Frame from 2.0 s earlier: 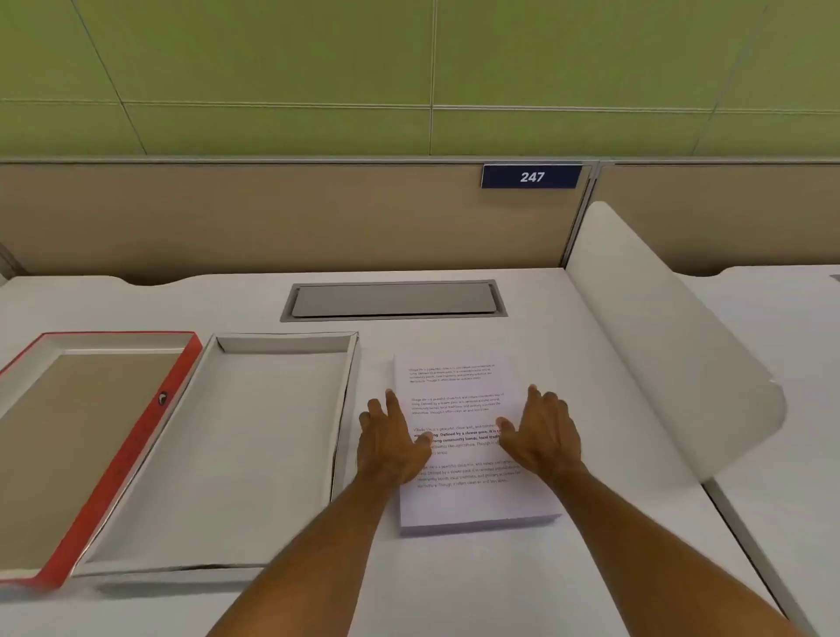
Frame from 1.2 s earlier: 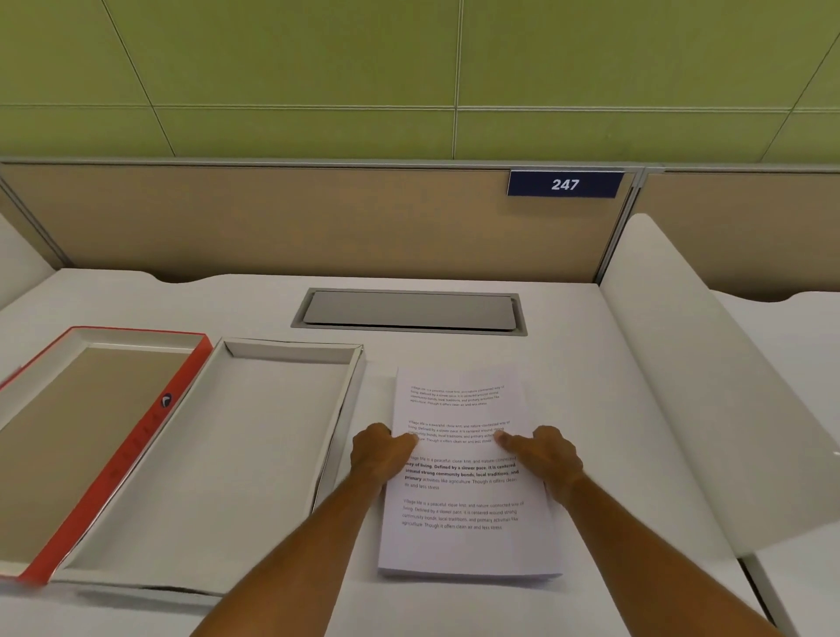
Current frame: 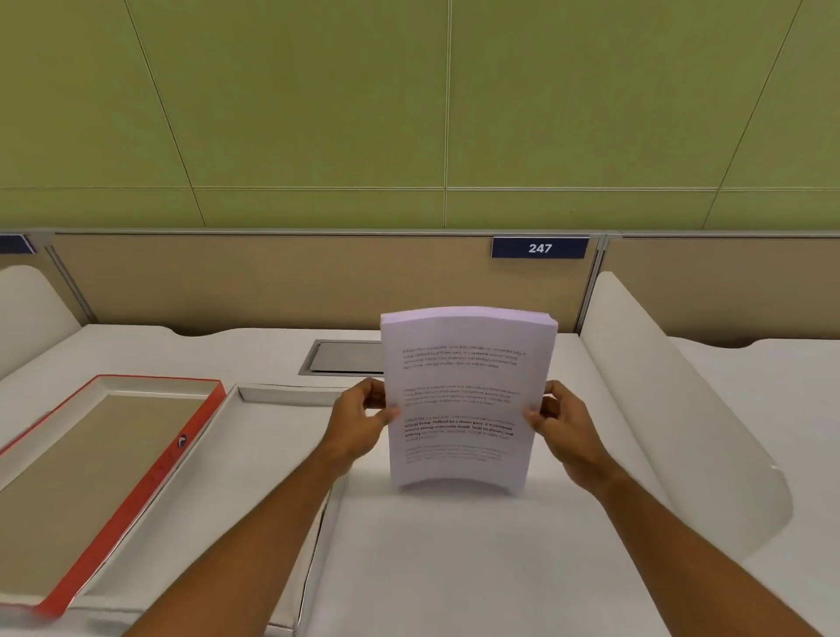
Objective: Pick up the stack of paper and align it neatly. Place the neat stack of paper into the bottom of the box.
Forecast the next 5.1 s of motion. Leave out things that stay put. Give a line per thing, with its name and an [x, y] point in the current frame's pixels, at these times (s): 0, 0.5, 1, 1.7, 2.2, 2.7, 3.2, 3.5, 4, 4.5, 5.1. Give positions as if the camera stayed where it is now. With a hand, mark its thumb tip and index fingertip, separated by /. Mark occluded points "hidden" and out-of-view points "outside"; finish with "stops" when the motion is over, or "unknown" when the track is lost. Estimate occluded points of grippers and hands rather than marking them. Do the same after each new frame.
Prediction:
stack of printed paper: [465, 401] [465, 416] [464, 411] [464, 412] [462, 412] [385, 405] [274, 470] [260, 482] [261, 490] [251, 490] [251, 488]
left hand: [399, 405]/[393, 399] [415, 369]/[408, 359] [396, 316]/[398, 346] [397, 387]/[394, 372] [396, 407]/[388, 396] [299, 386]/[299, 377] [212, 440]/[205, 423] [211, 444]/[197, 442] [210, 450]/[211, 447] [213, 487]/[207, 450] [176, 583]/[187, 485]
right hand: [526, 410]/[525, 402] [528, 376]/[514, 363] [538, 322]/[523, 349] [522, 400]/[525, 382] [522, 421]/[521, 411] [444, 387]/[437, 384] [322, 443]/[329, 442] [309, 454]/[315, 455] [310, 462]/[317, 457] [259, 497]/[289, 482] [251, 592]/[301, 499]

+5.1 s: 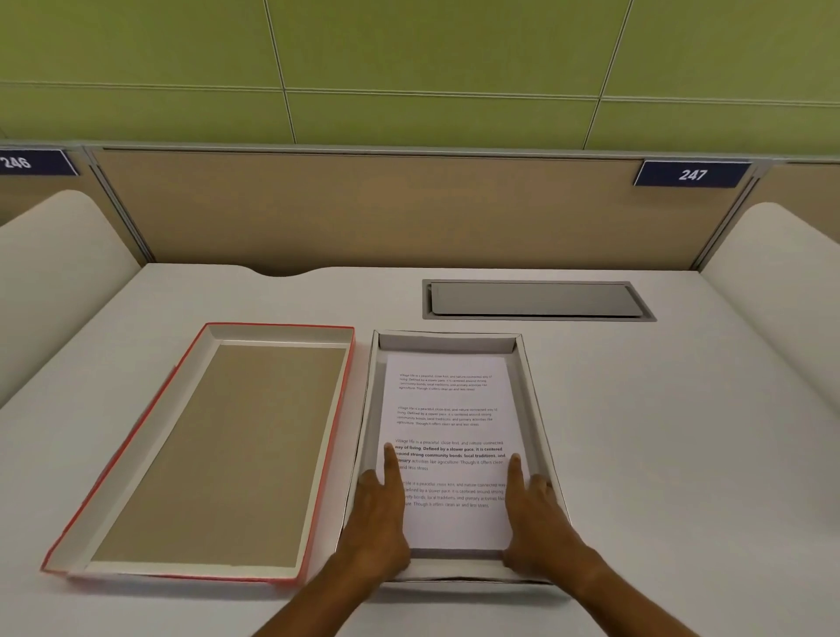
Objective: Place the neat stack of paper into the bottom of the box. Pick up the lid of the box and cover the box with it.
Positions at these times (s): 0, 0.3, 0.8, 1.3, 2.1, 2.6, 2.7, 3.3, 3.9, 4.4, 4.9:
red box lid: [234, 439] [234, 439] [234, 439] [234, 439] [234, 439] [235, 421] [223, 402] [299, 324] [438, 392] [458, 428] [456, 437]
left hand: [411, 543]/[390, 443] [458, 509]/[406, 448] [365, 399]/[393, 441] [422, 429]/[370, 402] [341, 458]/[323, 422] [286, 416]/[288, 420] [269, 372]/[262, 378] [127, 298]/[167, 301] [336, 397]/[334, 407] [364, 433]/[355, 445] [356, 432]/[347, 436]
right hand: [494, 547]/[514, 453] [477, 527]/[505, 453] [498, 413]/[483, 438] [452, 435]/[487, 384] [391, 454]/[432, 381] [375, 431]/[414, 371] [367, 421]/[400, 367] [395, 376]/[368, 382] [537, 409]/[524, 417] [558, 444]/[550, 456] [550, 433]/[553, 445]

